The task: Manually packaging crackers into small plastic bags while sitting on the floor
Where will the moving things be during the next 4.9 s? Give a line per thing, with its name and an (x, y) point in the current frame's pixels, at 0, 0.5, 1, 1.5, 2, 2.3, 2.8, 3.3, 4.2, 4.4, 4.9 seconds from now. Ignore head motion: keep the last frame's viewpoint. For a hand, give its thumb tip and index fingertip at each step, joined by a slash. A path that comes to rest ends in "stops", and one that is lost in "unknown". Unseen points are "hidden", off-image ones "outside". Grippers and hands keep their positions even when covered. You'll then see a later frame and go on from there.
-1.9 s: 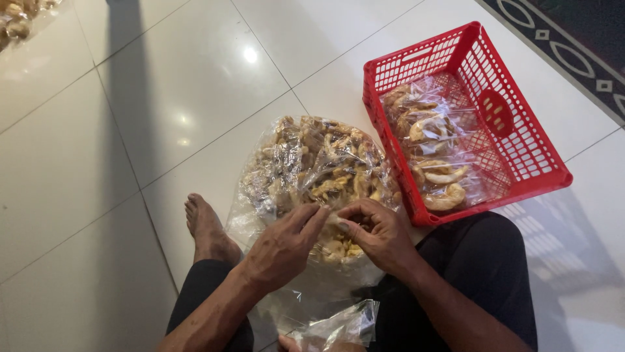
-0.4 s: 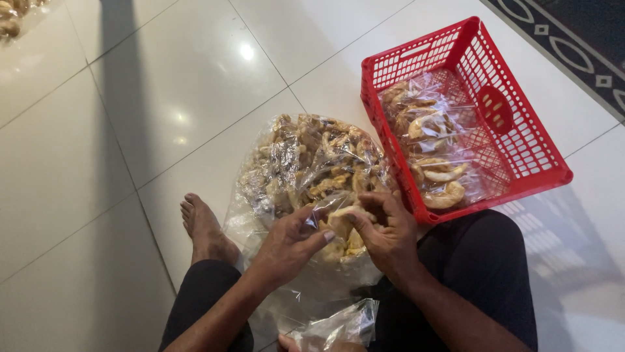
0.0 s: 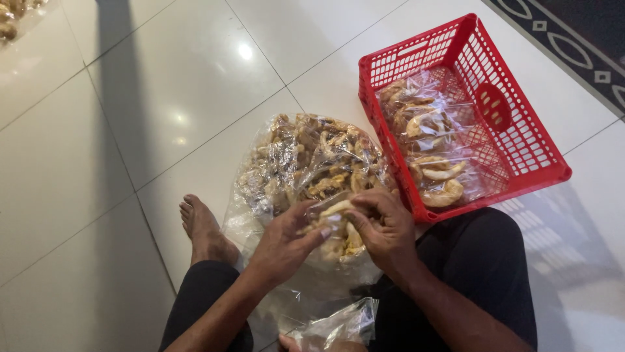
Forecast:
small clear plastic bag: (324, 223) (332, 222) (311, 246) (315, 246) (321, 246) (322, 247) (327, 250) (329, 242) (334, 243) (329, 247) (328, 252)
broad curled golden cracker: (338, 212) (343, 214) (336, 234) (340, 244) (339, 225) (336, 229) (336, 236) (341, 227) (346, 226) (345, 232) (344, 233)
left hand: (327, 235)/(321, 208) (332, 241)/(325, 208) (318, 233)/(321, 211) (322, 235)/(321, 212) (327, 245)/(329, 217) (334, 251)/(336, 221) (322, 241)/(332, 221) (309, 215)/(323, 211) (325, 242)/(330, 239) (326, 239)/(332, 234) (332, 245)/(328, 244)
right hand: (346, 211)/(354, 201) (348, 213)/(350, 200) (348, 230)/(339, 209) (343, 244)/(331, 215) (347, 222)/(356, 201) (346, 228)/(357, 210) (348, 238)/(347, 217) (351, 218)/(359, 205) (349, 217)/(356, 196) (344, 223)/(354, 205) (342, 224)/(357, 207)

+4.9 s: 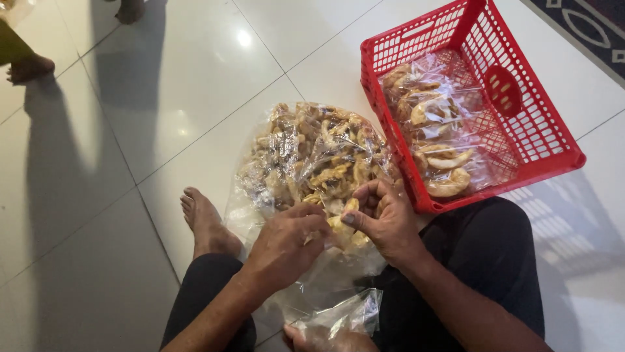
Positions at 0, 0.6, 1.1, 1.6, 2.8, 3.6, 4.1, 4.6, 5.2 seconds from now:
small clear plastic bag: (330, 244) (328, 249) (326, 248) (324, 247) (332, 192) (331, 178) (325, 182) (334, 180) (339, 178)
broad curled golden cracker: (346, 225) (339, 231) (337, 234) (338, 235) (328, 189) (344, 176) (331, 182) stops
left hand: (333, 238)/(330, 236) (327, 245)/(325, 240) (323, 236)/(319, 232) (331, 234)/(326, 230) (329, 177)/(323, 156) (319, 195)/(323, 200) (359, 203)/(339, 190) (350, 208)/(333, 180) (342, 209)/(336, 191)
right hand: (344, 216)/(359, 198) (339, 221)/(348, 208) (334, 221)/(339, 212) (325, 247)/(331, 227) (355, 214)/(349, 190) (367, 204)/(371, 191) (361, 206)/(360, 196) (382, 191)/(378, 178) (358, 212)/(365, 214)

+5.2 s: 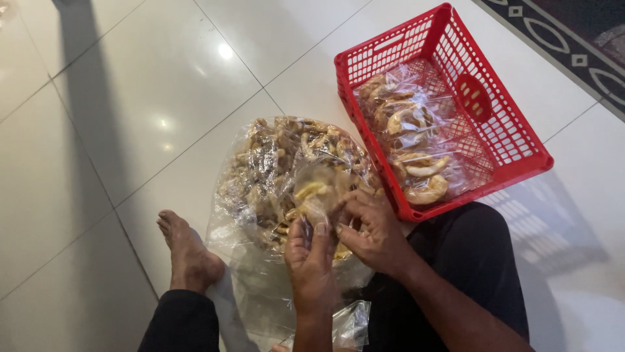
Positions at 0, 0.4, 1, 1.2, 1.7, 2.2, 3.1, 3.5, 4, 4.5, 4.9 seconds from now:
small clear plastic bag: (317, 194) (318, 190) (335, 190) (333, 188) (337, 188) (320, 204) (325, 203) (324, 203) (311, 213) (305, 227) (277, 235)
broad curled golden cracker: (314, 198) (315, 193) (338, 189) (333, 187) (333, 186) (314, 204) (324, 204) (319, 203) (300, 206) (287, 221) (260, 230)
left hand: (323, 225)/(316, 207) (323, 223)/(326, 210) (334, 225)/(333, 216) (334, 223)/(335, 219) (300, 227)/(298, 210) (336, 232)/(301, 199) (341, 229)/(314, 204) (331, 225)/(318, 214) (315, 228)/(299, 214) (294, 224)/(278, 213) (250, 227)/(251, 219)
right hand: (338, 227)/(345, 229) (341, 219)/(348, 225) (351, 202)/(360, 169) (340, 216)/(341, 186) (333, 221)/(348, 230) (324, 245)/(341, 256) (347, 202)/(345, 214) (343, 209)/(338, 210) (339, 220)/(336, 212) (348, 208)/(347, 210) (348, 205)/(342, 201)

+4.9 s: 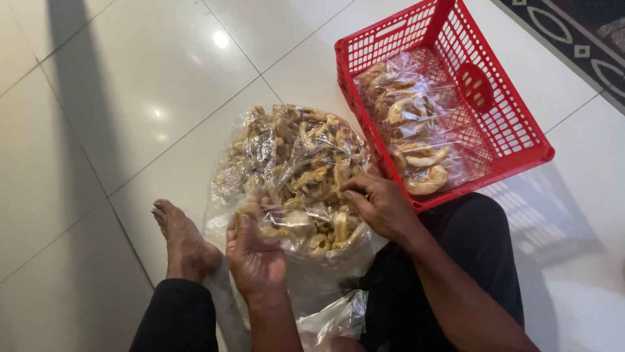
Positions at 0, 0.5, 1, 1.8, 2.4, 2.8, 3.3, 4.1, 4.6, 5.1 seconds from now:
small clear plastic bag: (273, 225) (263, 229) (259, 231) (256, 236) (259, 234) (253, 240) (252, 235) (255, 233) (268, 231) (285, 230)
broad curled golden cracker: (256, 220) (247, 227) (241, 230) (238, 234) (239, 234) (236, 235) (239, 232) (244, 229) (252, 224) (266, 225)
long thin golden cracker: hidden hidden hidden hidden hidden hidden hidden (351, 238) (334, 242) (324, 234)
left hand: (246, 217)/(247, 208) (235, 223)/(233, 212) (229, 227)/(226, 217) (228, 229)/(225, 219) (230, 229)/(223, 226) (228, 232)/(230, 220) (230, 228)/(224, 220) (235, 230)/(224, 212) (248, 231)/(235, 213) (273, 229)/(251, 220)
right hand: (345, 195)/(339, 192) (313, 223)/(311, 233) (316, 237)/(304, 235) (312, 214)/(306, 202) (339, 197)/(328, 167) (340, 207)/(337, 207) (323, 174)/(316, 166) (368, 246)/(365, 238) (350, 251)/(346, 241) (339, 242)/(344, 234)

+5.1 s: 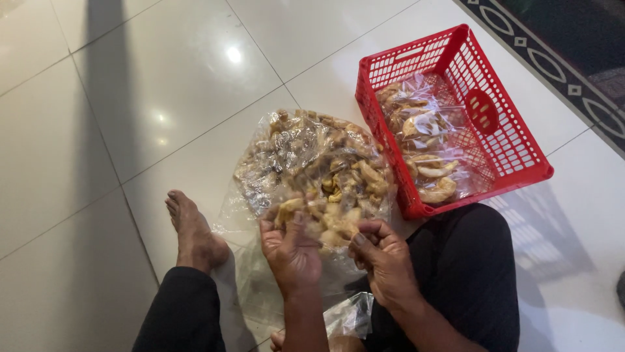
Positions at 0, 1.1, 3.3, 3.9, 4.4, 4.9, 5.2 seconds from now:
small clear plastic bag: (308, 219) (325, 213) (407, 94) hidden hidden hidden hidden
broad curled golden cracker: (292, 211) (314, 212) (407, 94) hidden hidden hidden hidden
long thin golden cracker: (342, 228) (336, 210) hidden hidden hidden hidden hidden
small clear plastic bag: hidden hidden hidden hidden (332, 311) (325, 300) (313, 294)
left hand: (299, 215)/(277, 206) (345, 218)/(308, 199) unknown
right hand: (356, 235)/(361, 230) (347, 228)/(363, 231) (419, 81)/(419, 70) (379, 201)/(377, 187) (303, 333)/(292, 290) (308, 308)/(302, 287) (293, 324)/(285, 281)

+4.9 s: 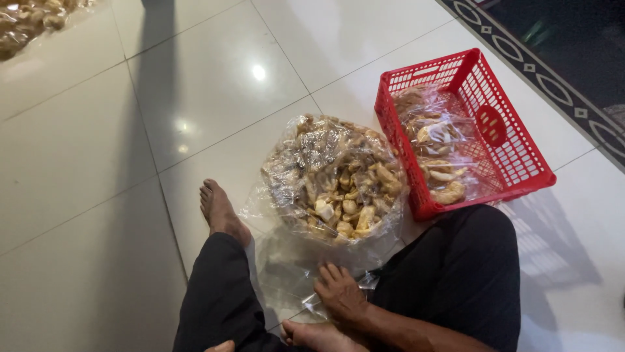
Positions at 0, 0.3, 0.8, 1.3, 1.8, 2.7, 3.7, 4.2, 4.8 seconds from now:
small clear plastic bag: (337, 293) (325, 287) (316, 271) (325, 287) (321, 296) (295, 270) (307, 268) (306, 275) (311, 311)
left hand: (211, 189)/(204, 182) (206, 187)/(204, 186) (206, 310)/(229, 286) (213, 308)/(239, 305) (219, 275)/(209, 269) (298, 290)/(285, 271) unknown
right hand: (320, 300)/(315, 280) (305, 314)/(300, 273) (315, 284)/(310, 260) (324, 304)/(314, 276) (323, 304)/(312, 280) (318, 280)/(325, 281) (332, 277)/(332, 288) (323, 287)/(321, 286) (313, 298)/(316, 269)

